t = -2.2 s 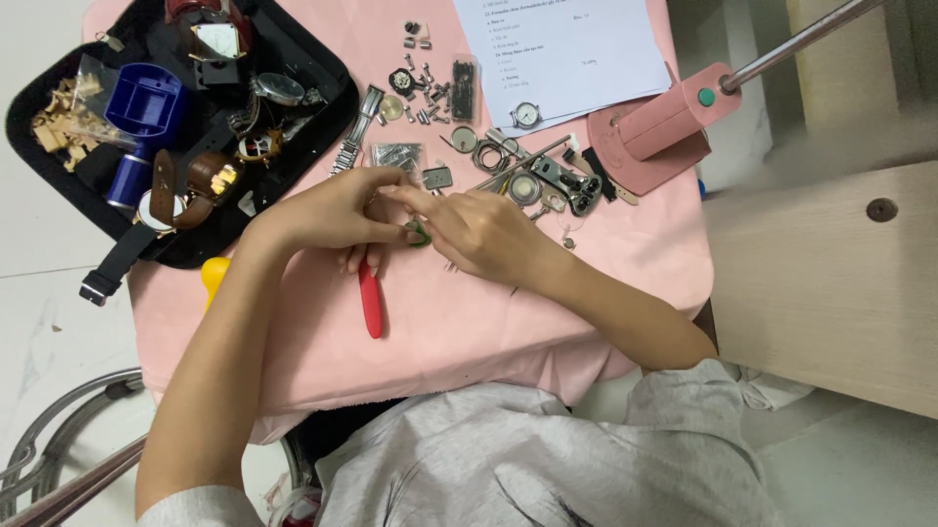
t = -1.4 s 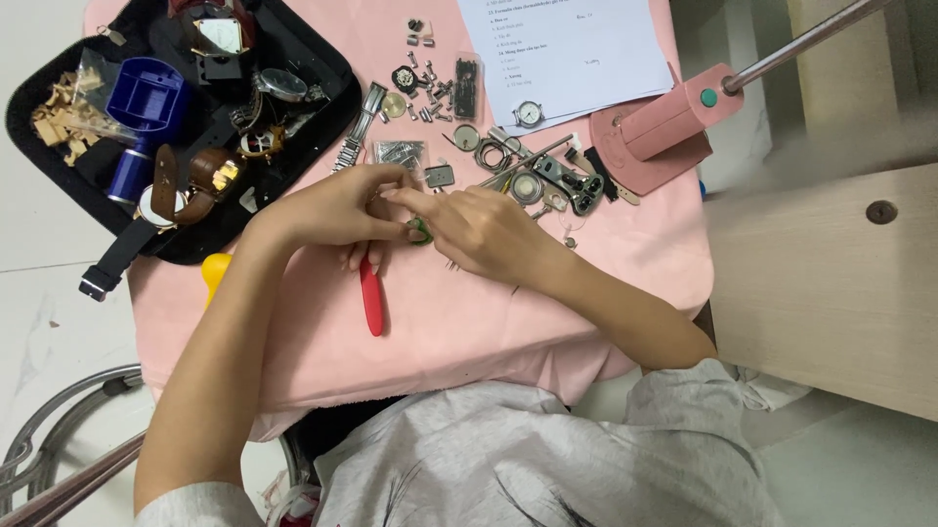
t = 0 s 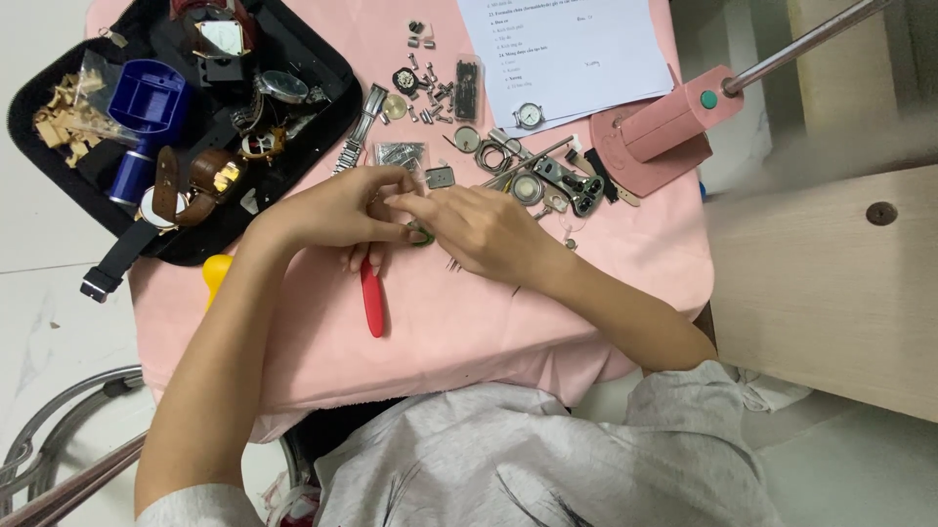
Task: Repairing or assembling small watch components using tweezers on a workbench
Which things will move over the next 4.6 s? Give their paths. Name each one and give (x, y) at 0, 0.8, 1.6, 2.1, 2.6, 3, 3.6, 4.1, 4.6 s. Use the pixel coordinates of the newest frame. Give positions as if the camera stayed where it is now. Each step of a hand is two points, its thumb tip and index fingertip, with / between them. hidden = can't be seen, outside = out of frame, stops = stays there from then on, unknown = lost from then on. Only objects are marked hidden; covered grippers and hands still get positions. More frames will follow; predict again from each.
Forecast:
small round green watch movement: (419, 231) (420, 232) (419, 233) (420, 232) (420, 232) (434, 234) (441, 233) stops
left hand: (409, 238)/(414, 213) (409, 243)/(413, 218) (410, 241)/(414, 214) (410, 242)/(415, 212) (412, 240)/(416, 215) (404, 231)/(424, 213) (410, 241)/(427, 228) (416, 243)/(416, 224) (412, 248)/(412, 227)
right hand: (430, 219)/(399, 199) (430, 220)/(395, 195) (431, 220)/(402, 193) (431, 221)/(402, 198) (433, 218)/(401, 199) (432, 219)/(397, 194) (435, 216)/(399, 189) (457, 201)/(423, 167) (448, 208)/(415, 176)

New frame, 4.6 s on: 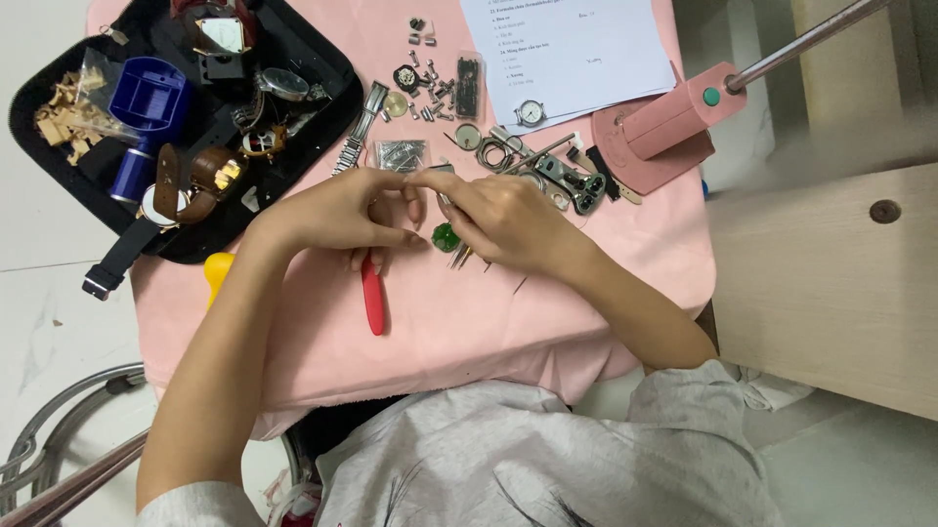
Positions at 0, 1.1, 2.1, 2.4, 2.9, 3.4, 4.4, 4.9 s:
left hand: (413, 246)/(413, 225) (405, 239)/(416, 221) (411, 242)/(414, 223) (410, 246)/(411, 226) (421, 259)/(413, 240) (415, 250)/(408, 232) (401, 232)/(412, 219) (419, 244)/(413, 223)
right hand: (448, 206)/(416, 174) (435, 211)/(406, 184) (437, 213)/(403, 193) (436, 214)/(406, 176) (426, 225)/(407, 194) (429, 219)/(402, 184) (450, 199)/(411, 153) (442, 207)/(404, 168)

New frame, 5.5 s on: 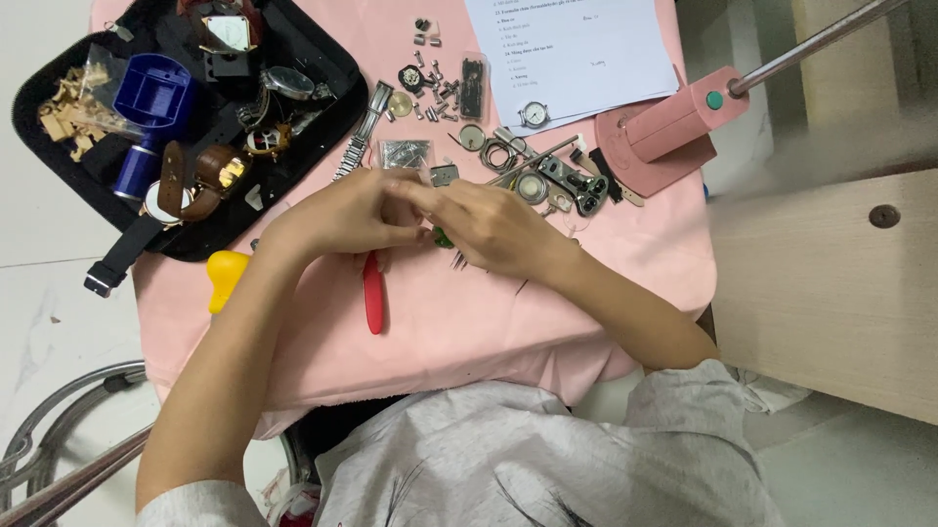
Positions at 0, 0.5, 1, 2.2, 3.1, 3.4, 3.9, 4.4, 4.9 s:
small round green watch movement: (444, 236) (444, 238) (444, 237) (445, 233) (446, 234) (437, 228) (429, 218) stops
red-handled tool: (374, 293) (374, 293) (374, 293) (376, 285) (369, 284) (373, 279) stops
left hand: (420, 241)/(420, 215) (418, 237)/(423, 208) (423, 241)/(423, 210) (423, 243)/(444, 219) (422, 252)/(444, 224) (413, 244)/(435, 211) (412, 234)/(426, 179) (412, 233)/(427, 175) (407, 234)/(431, 193)
right hand: (438, 214)/(402, 190) (431, 214)/(393, 194) (427, 215)/(396, 191) (452, 189)/(427, 159) (451, 182)/(431, 149) (450, 186)/(429, 151) (439, 203)/(418, 170) stops

